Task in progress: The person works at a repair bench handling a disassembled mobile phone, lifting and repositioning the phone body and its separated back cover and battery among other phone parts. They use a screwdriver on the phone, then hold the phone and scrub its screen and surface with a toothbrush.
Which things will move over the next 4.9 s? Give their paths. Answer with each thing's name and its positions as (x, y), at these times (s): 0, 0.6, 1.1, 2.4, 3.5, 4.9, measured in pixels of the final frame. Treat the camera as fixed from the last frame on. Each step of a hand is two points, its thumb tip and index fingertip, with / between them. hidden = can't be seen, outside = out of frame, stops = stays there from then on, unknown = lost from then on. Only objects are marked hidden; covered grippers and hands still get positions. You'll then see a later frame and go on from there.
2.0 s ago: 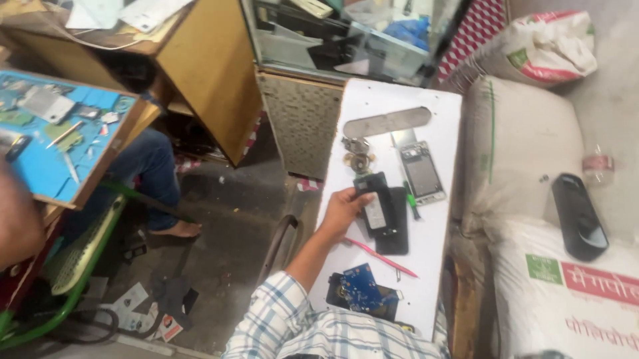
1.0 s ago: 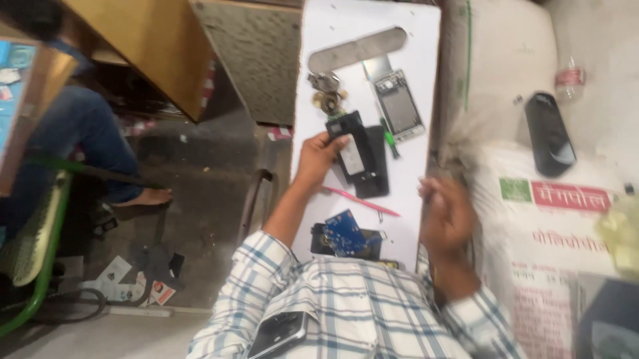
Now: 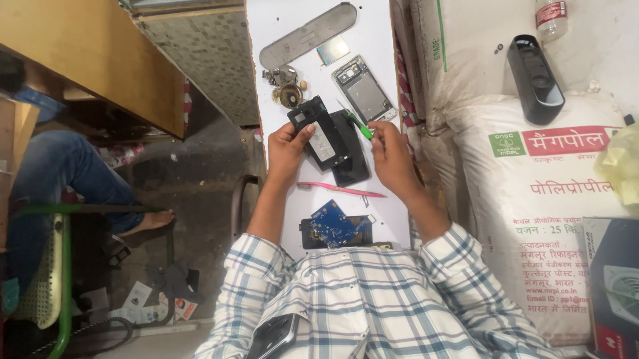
black phone body frame: (319, 132) (320, 133) (322, 131) (322, 132) (338, 120) (338, 124)
white-labelled phone battery: (321, 143) (322, 143) (324, 141) (323, 142) (340, 131) (339, 132)
green and black screwdriver: (361, 127) (390, 130) (374, 128) (409, 116) (442, 122) (395, 127)
left hand: (315, 122)/(318, 119) (315, 124)/(318, 121) (320, 120)/(323, 117) (316, 124)/(318, 121) (333, 111)/(336, 111) (334, 112)/(337, 116)
right hand: (371, 139)/(368, 122) (380, 140)/(375, 128) (364, 130)/(363, 125) (396, 100)/(389, 106) (442, 106)/(430, 88) (386, 122)/(377, 116)

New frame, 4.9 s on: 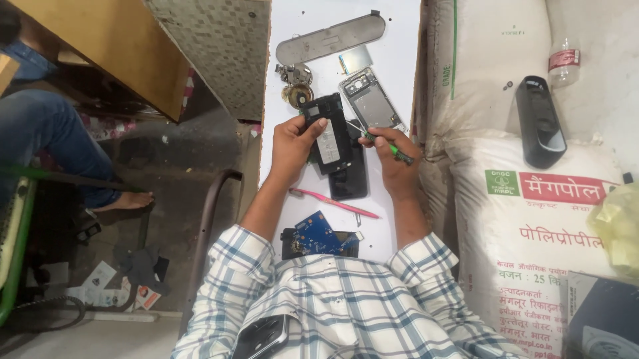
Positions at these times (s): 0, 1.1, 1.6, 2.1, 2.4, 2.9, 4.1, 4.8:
black phone body frame: (327, 133) (339, 130) (344, 130) (343, 127) (344, 126) (348, 129) (351, 125) (386, 118)
white-labelled phone battery: (327, 142) (338, 139) (342, 141) (342, 138) (343, 137) (345, 139) hidden (335, 129)
green and black screwdriver: (384, 146) (389, 147) (382, 146) (386, 145) (386, 146) (387, 151) (370, 146) (402, 135)
left hand: (325, 119)/(328, 124) (332, 116)/(338, 116) (346, 136)/(344, 115) (341, 132)/(330, 119) (340, 128)/(336, 118) (343, 128)/(336, 121) (352, 149)/(349, 109) (327, 121)/(331, 103)
right hand: (376, 139)/(369, 132) (368, 141)/(371, 120) (352, 146)/(361, 123) (360, 142)/(365, 125) (365, 140)/(370, 124) (397, 153)/(378, 132) (352, 153)/(358, 123) (398, 134)/(390, 117)

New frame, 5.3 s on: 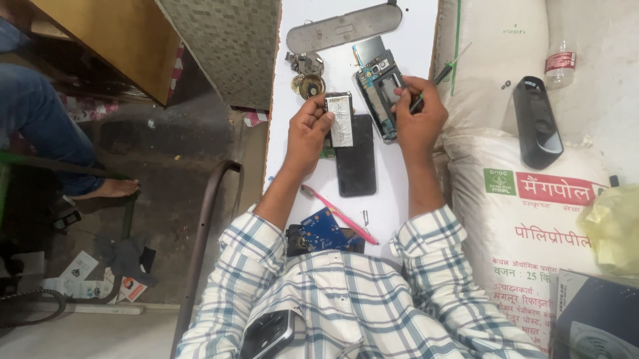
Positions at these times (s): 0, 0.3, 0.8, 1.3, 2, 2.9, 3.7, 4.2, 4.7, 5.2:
white-labelled phone battery: (339, 120) (342, 122) (343, 113) (342, 112) (348, 117) (353, 121) (356, 127) (362, 127) (355, 118) (346, 127)
green and black screwdriver: (429, 90) (430, 86) (421, 88) (420, 136) (398, 138) (411, 144) (396, 140) (398, 142) (392, 138) (395, 151)
left hand: (334, 111)/(337, 94) (335, 115)/(338, 98) (335, 111)/(333, 97) (332, 111)/(328, 98) (343, 126)/(334, 91) (347, 131)/(342, 95) (337, 130)/(343, 125) (350, 143)/(348, 110) (345, 129)/(349, 108) (335, 118)/(342, 126)
right hand: (405, 92)/(406, 78) (407, 91)/(407, 76) (395, 98)/(396, 80) (396, 123)/(402, 113) (368, 134)/(377, 120) (375, 134)/(382, 136) (362, 137)/(372, 123) (367, 135)/(370, 132) (365, 134)/(366, 128) (389, 151)/(383, 122)

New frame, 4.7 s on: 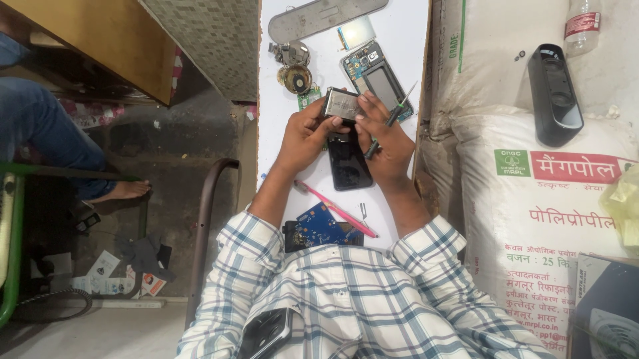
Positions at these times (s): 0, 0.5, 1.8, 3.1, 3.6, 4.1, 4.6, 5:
white-labelled phone battery: (347, 107) (341, 116) (343, 118) (317, 118) (313, 122) stops
green and black screwdriver: (387, 125) (390, 140) (388, 132) (415, 103) (415, 102) (417, 107) stops
small round tan disc: hidden hidden hidden (341, 102) (341, 102) (341, 102) (316, 157) (296, 202)
left hand: (339, 118)/(343, 95) (327, 108)/(337, 115) (329, 109)/(335, 121) (311, 106)/(308, 102) (311, 114)/(298, 107) (328, 112)/(327, 99) (334, 110)/(335, 101) (268, 225)/(258, 217)
right hand: (359, 123)/(359, 116) (383, 140)/(376, 109) (381, 133)/(386, 106) (370, 118)/(397, 87) (371, 120)/(398, 86) (383, 114)/(403, 85) (392, 109)/(409, 84) (395, 108)/(410, 86)

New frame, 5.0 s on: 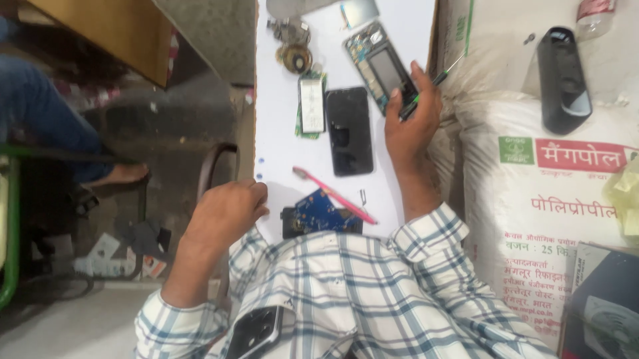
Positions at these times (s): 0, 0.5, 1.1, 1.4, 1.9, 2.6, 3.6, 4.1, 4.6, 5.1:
green and black screwdriver: (425, 92) (423, 100) (411, 109) (417, 106) (391, 97) (380, 122) (295, 167) (283, 146) stops
pink toothbrush: (334, 195) (334, 195) (336, 201) (337, 173) (349, 90) (351, 96) (356, 115) (351, 122) (359, 109) (402, 55)
blue smartphone with black screen: (349, 131) (349, 131) (349, 131) (349, 131) (349, 131) (349, 131) (349, 131) (343, 131) (347, 126) (374, 116)
small round tan disc: (294, 187) (269, 243) (271, 245) (271, 245) (271, 245) (271, 245) (271, 245) (271, 245) (271, 245) hidden
left hand: (266, 210)/(256, 203) (272, 249)/(253, 228) (300, 186)/(297, 174) (300, 162)/(299, 156) (319, 62)/(324, 44) (341, 87)/(347, 75) (297, 131)/(280, 110) (302, 128)/(286, 109) (299, 109)/(289, 97) (347, 117)/(340, 80)
right hand: (399, 91)/(415, 66) (404, 94)/(419, 69) (397, 105)/(398, 82) (408, 116)/(405, 86) (381, 106)/(392, 69) (366, 123)/(360, 102) (344, 128)/(366, 106) (326, 154)/(378, 101) (344, 139)/(356, 108) (410, 130)/(349, 101)

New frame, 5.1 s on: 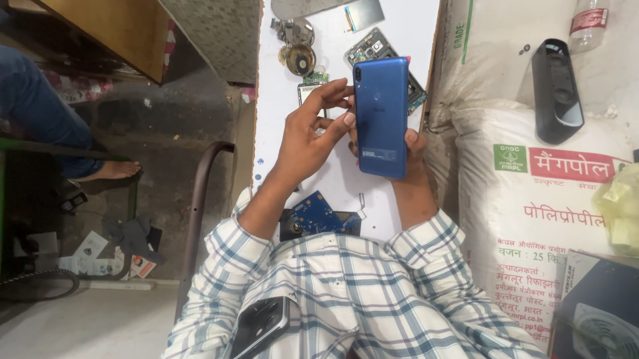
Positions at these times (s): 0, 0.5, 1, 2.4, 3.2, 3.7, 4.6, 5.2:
pink toothbrush: (407, 60) (389, 80) (401, 83) (418, 108) (425, 101) (425, 98) (439, 96) (445, 92)
blue smartphone with black screen: (381, 118) (368, 112) (358, 88) (368, 113) (367, 111) (368, 114) (375, 110) (377, 114)
left hand: (352, 118)/(345, 81) (379, 167)/(352, 80) (357, 118)/(357, 73) (358, 136)/(374, 86) (363, 134)/(374, 91) (358, 121)/(368, 97) stops
right hand: (413, 133)/(353, 103) (373, 141)/(364, 91) (382, 99)/(386, 65) (387, 104)/(401, 94) (390, 99)/(406, 90) (390, 95)/(406, 84) (395, 94)/(424, 80) (407, 91)/(429, 79)

